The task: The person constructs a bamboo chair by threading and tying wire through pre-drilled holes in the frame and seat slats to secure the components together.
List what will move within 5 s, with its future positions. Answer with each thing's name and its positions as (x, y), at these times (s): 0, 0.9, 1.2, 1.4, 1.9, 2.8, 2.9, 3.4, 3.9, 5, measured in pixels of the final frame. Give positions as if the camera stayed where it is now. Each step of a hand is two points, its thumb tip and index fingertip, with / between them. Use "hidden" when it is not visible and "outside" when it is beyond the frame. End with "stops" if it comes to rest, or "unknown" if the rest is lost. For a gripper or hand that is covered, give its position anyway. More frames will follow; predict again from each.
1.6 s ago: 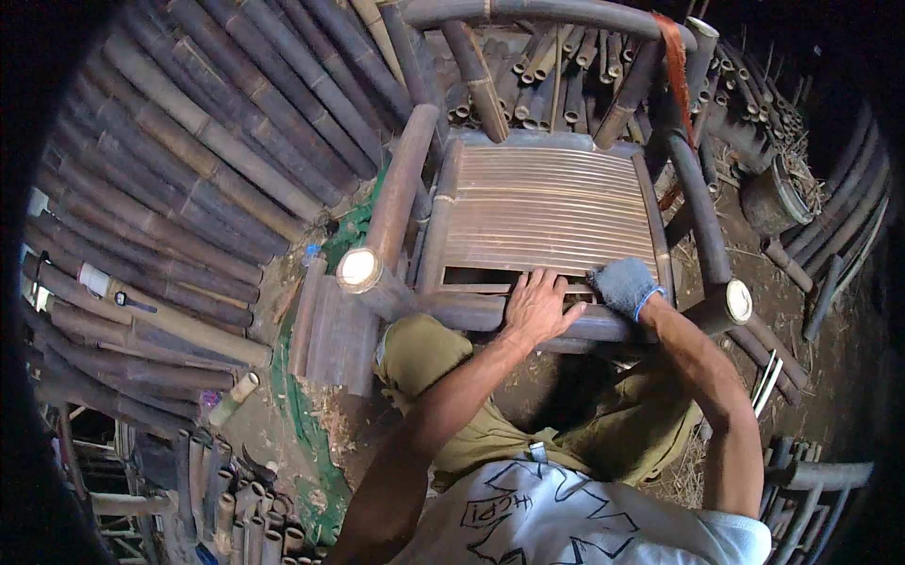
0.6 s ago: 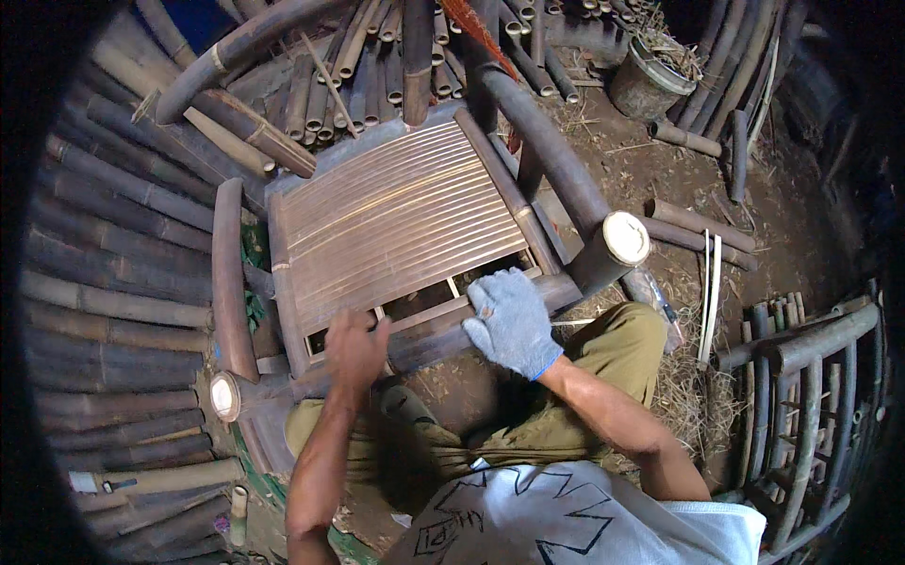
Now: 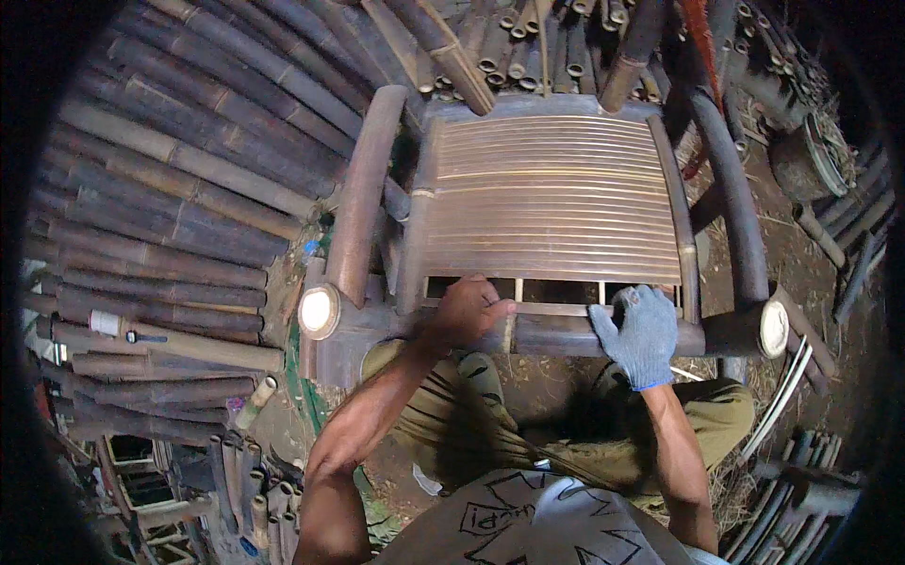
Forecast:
thin bamboo slat: (552, 308) (551, 306) (540, 307) (529, 307) (555, 307) (542, 296) (538, 299) (540, 297) (521, 307) (534, 304)
left hand: (513, 311)/(493, 308) (578, 306)/(565, 309) (561, 363)/(550, 300) (494, 344)/(471, 292) (581, 316)/(562, 308) (563, 314)/(533, 302) (547, 319)/(521, 307) (572, 318)/(551, 308) (573, 314)/(548, 305) (451, 345)/(444, 289)
right hand: (597, 309)/(624, 306) (642, 311)/(650, 287) (629, 356)/(645, 297) (630, 357)/(647, 295) (625, 306)/(637, 309) (709, 331)/(726, 317) (710, 332)/(725, 319) (721, 311)/(735, 305) (727, 314)/(739, 317) (597, 365)/(632, 319)

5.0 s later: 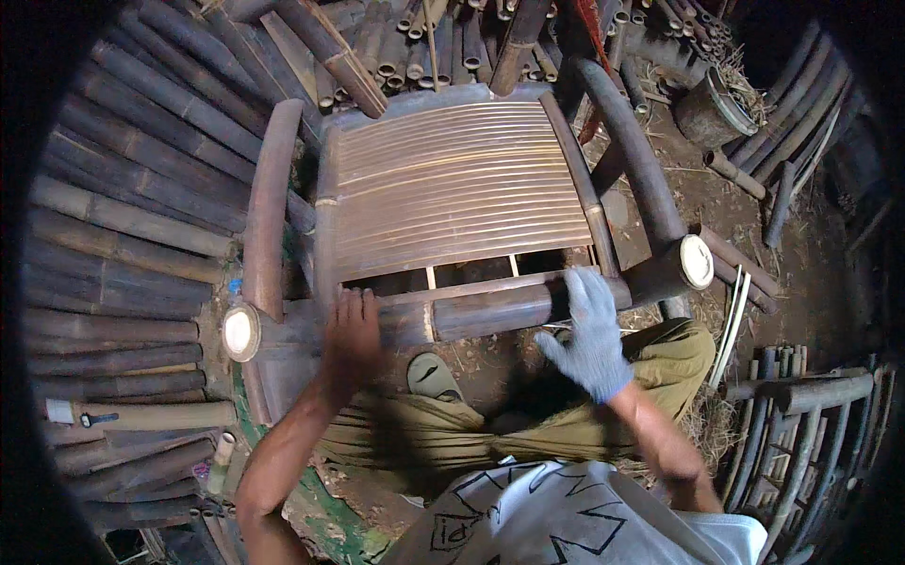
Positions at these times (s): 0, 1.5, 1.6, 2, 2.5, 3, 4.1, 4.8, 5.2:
thin copper wire: hidden hidden hidden (584, 256) (510, 264) (513, 268) (701, 366) (501, 365) hidden
left hand: (396, 350)/(377, 294) (475, 236)/(471, 237) (486, 239)/(480, 237) (465, 224)/(456, 227) (497, 272)/(490, 276) (494, 259)/(484, 267) (580, 369)/(573, 351) (501, 395)/(494, 389) (394, 348)/(373, 341)
right hand: (547, 335)/(572, 283) (618, 289)/(651, 184) (622, 307)/(668, 162) (623, 258)/(616, 272) (529, 262)/(531, 265) (531, 266)/(533, 260) (860, 409)/(874, 392) (511, 365)/(531, 358) (807, 298)/(811, 286)

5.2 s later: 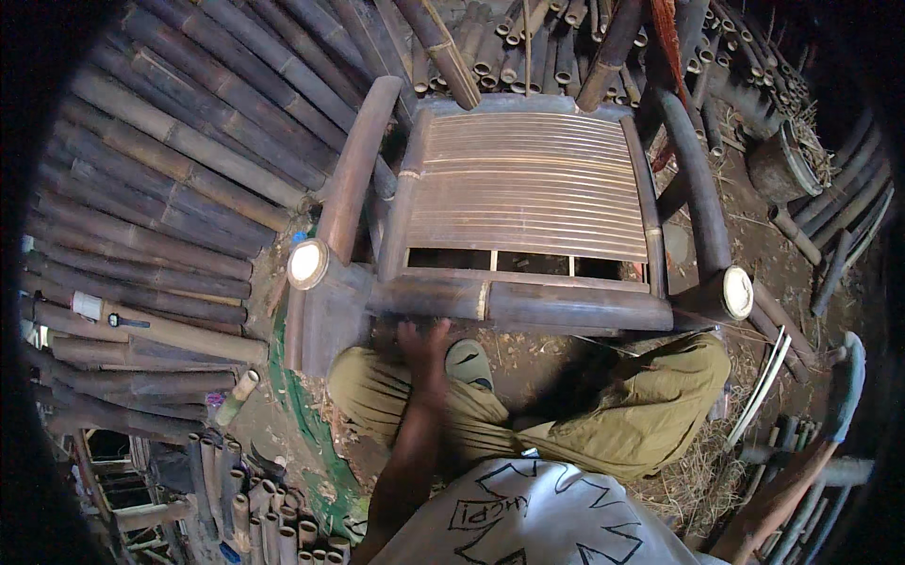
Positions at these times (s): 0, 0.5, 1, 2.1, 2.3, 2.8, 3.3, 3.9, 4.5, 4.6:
thin copper wire: (686, 312) (564, 404) (620, 291) (532, 244) (532, 263) (498, 261) (505, 266) (490, 290) (633, 335) (643, 346)
left hand: (445, 322)/(425, 313) (587, 460)/(593, 452) (516, 270)/(510, 267) (459, 249)/(459, 251) (491, 265)/(480, 278) (490, 277)/(485, 279) (483, 257)/(479, 261) (477, 275)/(482, 288) (522, 291)/(522, 262) (549, 324)/(553, 292)
right hand: (837, 361)/(843, 351) (556, 368)/(547, 375) (768, 335)/(778, 321) (629, 239)/(636, 246) (566, 264)/(567, 263) (503, 275)/(509, 273) (629, 229)/(628, 228) (568, 352)/(582, 296) (822, 409)/(817, 407) (857, 410)/(854, 405)

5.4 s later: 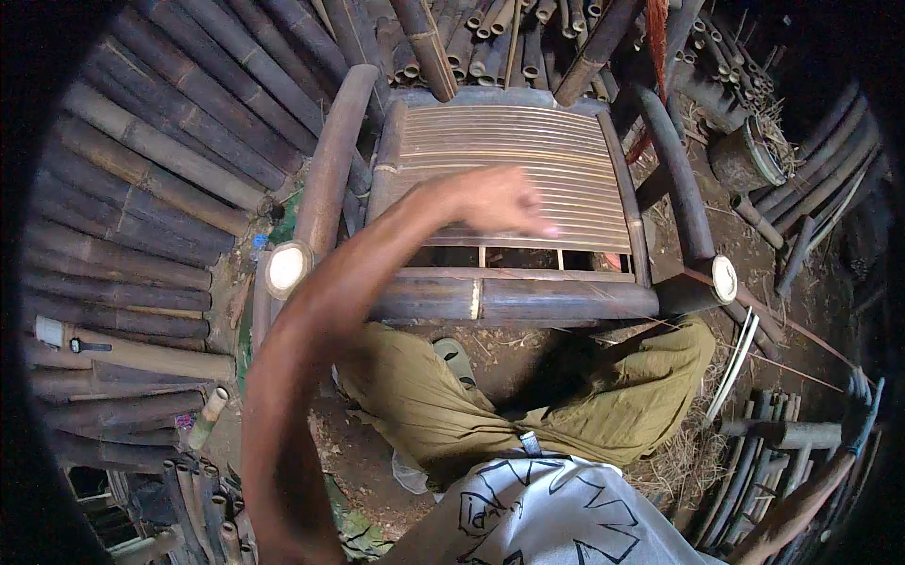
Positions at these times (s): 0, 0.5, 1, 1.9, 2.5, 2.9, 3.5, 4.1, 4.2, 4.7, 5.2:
thin bamboo slat: (513, 244) (513, 244) (513, 244) (513, 244) (513, 244) (513, 244) (510, 264) (509, 270) (506, 270) (509, 267) (514, 267)
thin copper wire: (735, 339) (614, 330) (586, 375) (622, 343) (437, 346) hidden hidden hidden hidden hidden hidden
left hand: (559, 236)/(513, 229) (663, 154)/(626, 131) unknown
right hand: (868, 383)/(864, 363) (810, 408)/(794, 407) (651, 321)/(682, 258) (711, 302)/(700, 302) (457, 343)/(455, 337) (578, 321)/(577, 305) (575, 274)/(601, 258) (613, 263)/(618, 247) (609, 260)/(614, 246) (572, 332)/(592, 264) (571, 342)/(634, 321)

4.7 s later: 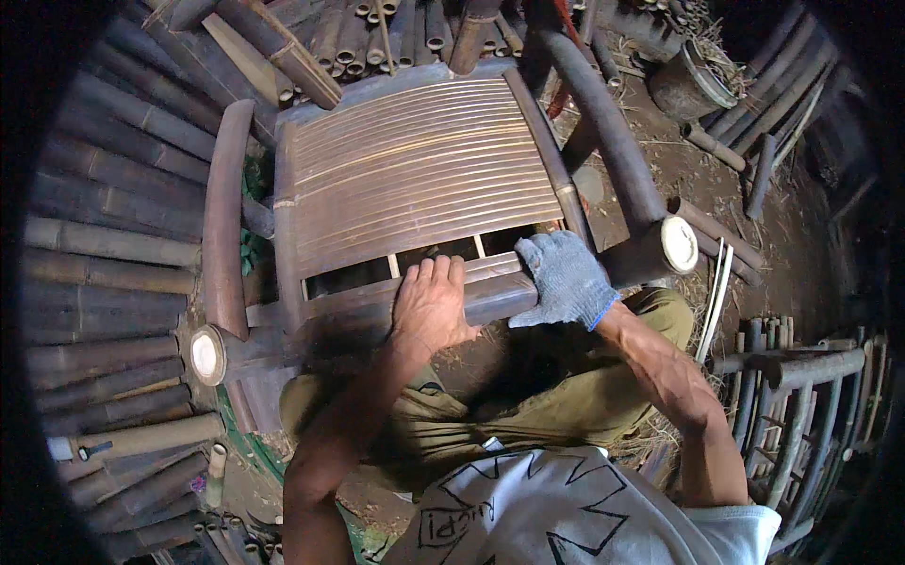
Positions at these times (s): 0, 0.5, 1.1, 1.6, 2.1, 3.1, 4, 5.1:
thin copper wire: hidden hidden (535, 247) (474, 243) (441, 266) (740, 375) hidden hidden
left hand: (474, 327)/(457, 261) (491, 324)/(478, 247) (440, 259)/(447, 258) (471, 249)/(468, 253) (462, 251)/(459, 254) (585, 346)/(583, 330) (484, 330)/(457, 254) (399, 297)/(422, 282)
right hand: (516, 328)/(526, 248) (521, 335)/(589, 296) (650, 249)/(650, 243) (486, 252)/(490, 250) (519, 250)/(518, 231) unknown

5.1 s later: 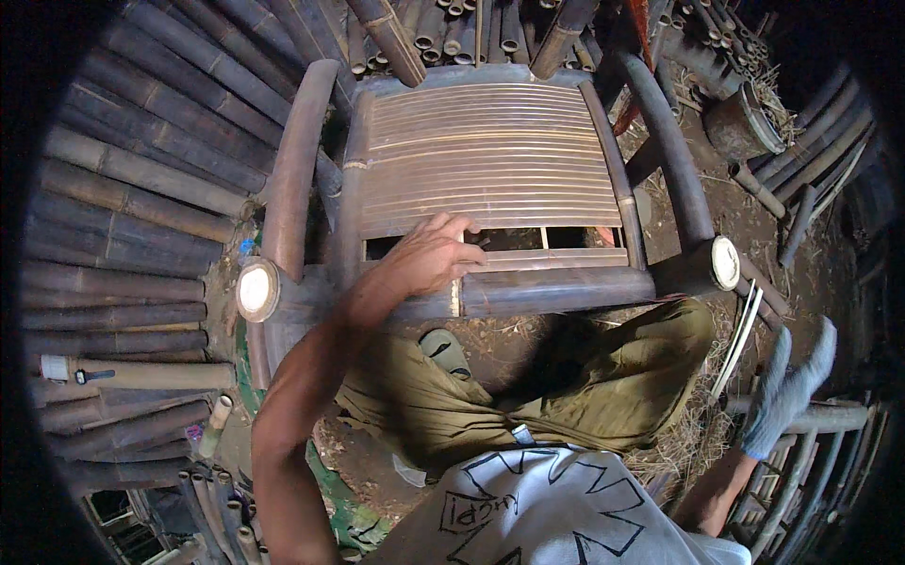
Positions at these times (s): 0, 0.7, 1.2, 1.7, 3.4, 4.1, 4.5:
thin copper wire: hidden hidden hidden hidden (539, 332) (583, 293) (524, 299)
left hand: (459, 272)/(484, 261) (433, 245)/(437, 230) (451, 246)/(454, 240) (444, 242)/(440, 244) (663, 462)/(648, 453) (423, 309)/(404, 248) (415, 317)/(399, 247)
right hand: (781, 334)/(809, 318) (638, 260)/(635, 257) (480, 246)/(487, 245) (474, 249)/(479, 243) unknown

